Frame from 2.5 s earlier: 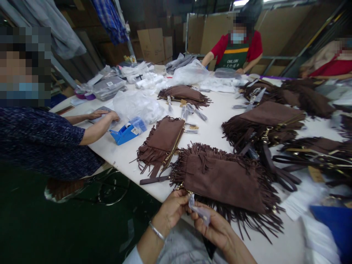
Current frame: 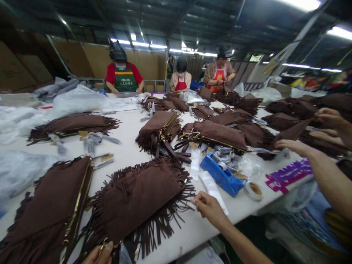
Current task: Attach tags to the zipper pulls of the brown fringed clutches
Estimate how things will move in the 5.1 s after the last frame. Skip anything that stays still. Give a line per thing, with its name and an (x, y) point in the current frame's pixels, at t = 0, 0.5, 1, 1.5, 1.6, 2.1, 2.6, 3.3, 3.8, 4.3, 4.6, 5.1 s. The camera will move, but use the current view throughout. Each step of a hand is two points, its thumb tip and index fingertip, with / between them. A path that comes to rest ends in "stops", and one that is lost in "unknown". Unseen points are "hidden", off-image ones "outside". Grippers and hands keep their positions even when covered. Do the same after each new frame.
long clear plastic sleeve: hidden hidden (195, 173) (189, 233) (182, 246) outside outside outside outside outside outside outside
right hand: (193, 200)/(197, 206) (198, 178)/(197, 179) (197, 181)/(201, 183) (195, 224)/(199, 231) (193, 217)/(197, 224) (149, 246)/(161, 253) outside outside outside outside outside outside

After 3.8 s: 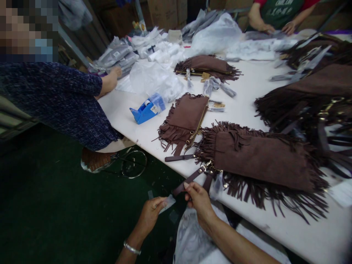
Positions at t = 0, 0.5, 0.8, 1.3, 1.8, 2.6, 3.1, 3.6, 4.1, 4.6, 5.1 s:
long clear plastic sleeve: (168, 203) (170, 202) (176, 202) (179, 203) (187, 196) (199, 194) (202, 179) (210, 175) (199, 186) (197, 193) (208, 178)
left hand: (168, 202)/(172, 202) (171, 197)/(175, 196) (178, 196)/(180, 194) (183, 198)/(184, 200) (195, 188)/(195, 188) (210, 172)/(211, 180) (205, 170)/(206, 175) (216, 167)/(213, 173) (211, 171)/(208, 174) (209, 174)/(205, 176) (206, 177)/(205, 179)
right hand: (185, 183)/(188, 192) (185, 186)/(188, 193) (187, 186)/(190, 193) (209, 183)/(203, 180) (218, 175)/(212, 175) (224, 172)/(217, 163) (218, 169)/(216, 170) (221, 169)/(214, 166) (218, 165)/(216, 167) (222, 169)/(218, 169) (212, 179)/(212, 185)

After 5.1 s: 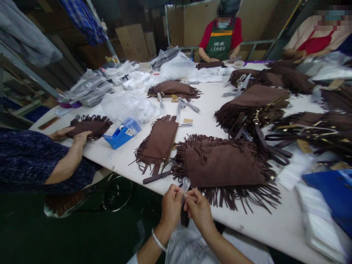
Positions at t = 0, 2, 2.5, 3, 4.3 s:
long clear plastic sleeve: (183, 192) hidden (185, 204) (176, 214) (179, 205)
right hand: (185, 193)/(187, 198) outside unknown

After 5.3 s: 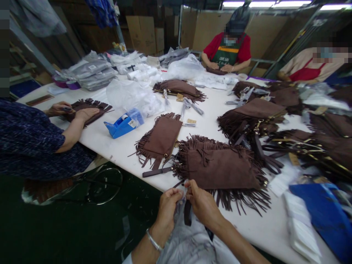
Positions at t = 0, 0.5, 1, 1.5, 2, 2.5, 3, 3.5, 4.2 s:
long clear plastic sleeve: (180, 203) (181, 201) (170, 220) (165, 225) (183, 197) (182, 198) (182, 200) (177, 224) (177, 227)
left hand: (184, 193)/(183, 195) (183, 191)/(181, 193) (184, 193)/(180, 193) (184, 195)/(180, 196) (181, 194)/(181, 196) (182, 194)/(183, 197) (180, 194)/(181, 201) (183, 200)/(185, 200) (185, 198)/(183, 206)
right hand: (193, 197)/(187, 189) (192, 197)/(183, 190) (191, 198)/(187, 198) (185, 198)/(187, 199) (194, 191)/(188, 180) (189, 192)/(185, 191) (189, 193)/(186, 192) (190, 195)/(189, 198) (190, 195)/(187, 197)

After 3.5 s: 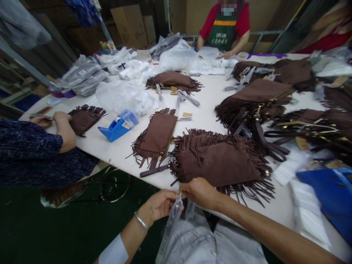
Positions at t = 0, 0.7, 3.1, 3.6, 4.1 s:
brown fringed clutch: (218, 165) (218, 164) (216, 140) (300, 106) outside
short clear plastic sleeve: (190, 209) (190, 209) (321, 181) hidden hidden
long clear plastic sleeve: (172, 221) (173, 224) (323, 195) outside hidden
brown fringed clutch: hidden hidden hidden (258, 156) (235, 157)
right hand: (185, 192)/(185, 196) (185, 192)/(183, 194) outside/(335, 148) outside (314, 151)/(303, 147)

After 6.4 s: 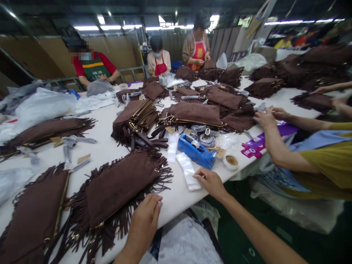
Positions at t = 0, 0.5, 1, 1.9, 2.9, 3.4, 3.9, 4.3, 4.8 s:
brown fringed clutch: (121, 187) (121, 187) (121, 187) (121, 187) (116, 185) (115, 186) stops
clear plastic sleeve: (193, 178) (194, 180) (192, 173) (151, 231) outside outside outside outside outside
left hand: (160, 204)/(164, 200) (190, 181)/(192, 178) (190, 181)/(194, 169) (151, 231)/(149, 234) outside outside outside outside outside
right hand: (196, 175)/(196, 178) (198, 171)/(199, 177) (200, 181)/(199, 184) (155, 216)/(158, 218) (84, 245)/(96, 243) (77, 249)/(94, 245) stops

